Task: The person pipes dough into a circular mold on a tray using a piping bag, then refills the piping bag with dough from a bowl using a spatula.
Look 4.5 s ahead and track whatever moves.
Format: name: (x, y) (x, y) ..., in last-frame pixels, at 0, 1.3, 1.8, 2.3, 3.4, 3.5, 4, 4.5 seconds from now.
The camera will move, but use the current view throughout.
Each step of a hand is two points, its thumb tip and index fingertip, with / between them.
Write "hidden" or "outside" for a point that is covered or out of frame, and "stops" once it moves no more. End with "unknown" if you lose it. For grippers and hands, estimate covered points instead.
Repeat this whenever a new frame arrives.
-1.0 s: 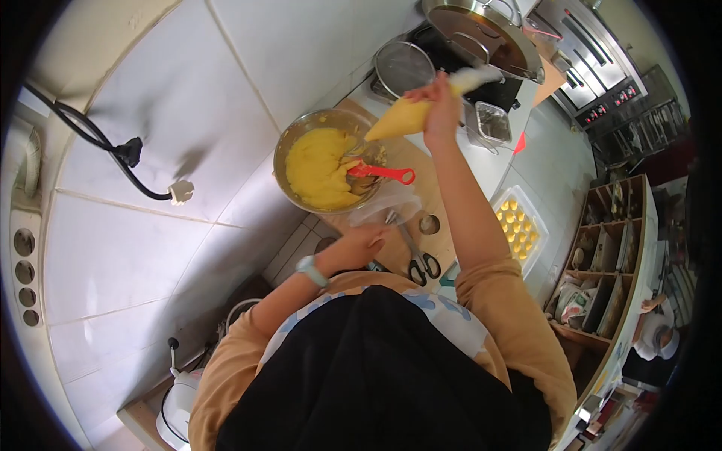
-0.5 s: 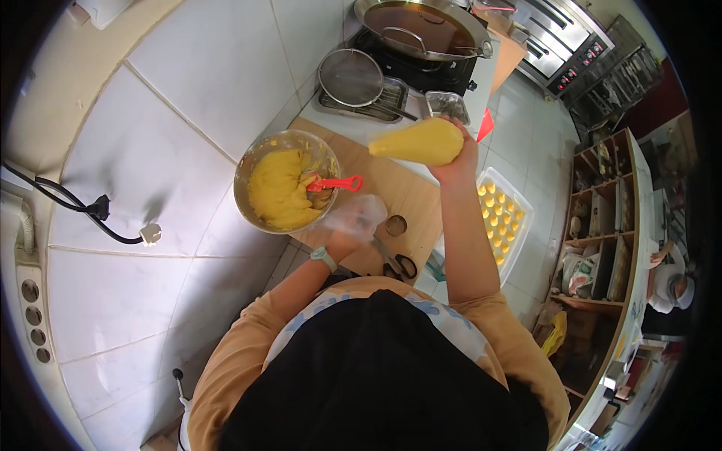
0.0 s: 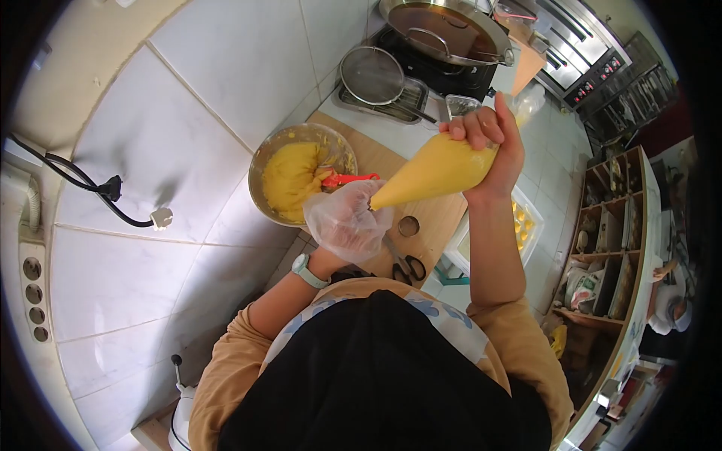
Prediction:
piping bag filled with yellow dough: (447, 165) (416, 65) (363, 45) (342, 49) (272, 124) (269, 129) (279, 142) (272, 148)
clear plastic outer piping bag: (347, 221) (389, 93) (339, 107) (330, 110) (270, 146) (265, 150) (282, 157) (254, 126)
left hand: (385, 204)/(385, 184) (445, 101)/(439, 77) (371, 120)/(377, 97) (355, 95)/(366, 89) (300, 135)/(288, 106) (294, 145)/(284, 112) (303, 166)/(295, 129) (285, 143)/(277, 126)
right hand: (501, 97)/(501, 144) outside/(437, 23) outside outside (299, 84)/(297, 96) (322, 104)/(323, 122) (309, 93)/(309, 104) (255, 102)/(266, 79)

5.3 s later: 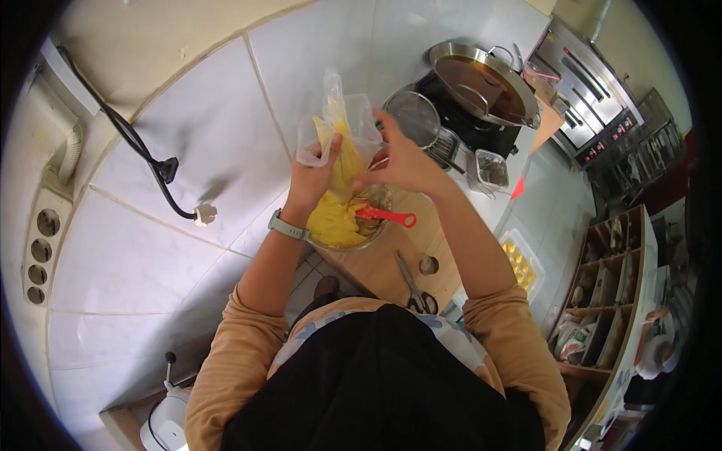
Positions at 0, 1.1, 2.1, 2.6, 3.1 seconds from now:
piping bag filled with yellow dough: (344, 165) (346, 172) (369, 170) (377, 168) (396, 184)
clear plastic outer piping bag: (344, 152) (342, 158) (376, 157) (383, 156) (418, 174)
left hand: (338, 136)/(340, 151) (349, 148)/(347, 138) (339, 187)/(327, 158) (284, 219)/(280, 205) (391, 213)/(384, 165)
right hand: (359, 164)/(374, 119) (355, 175)/(361, 135) (362, 148)/(361, 156) (369, 148)/(371, 153) (388, 164)/(386, 165)

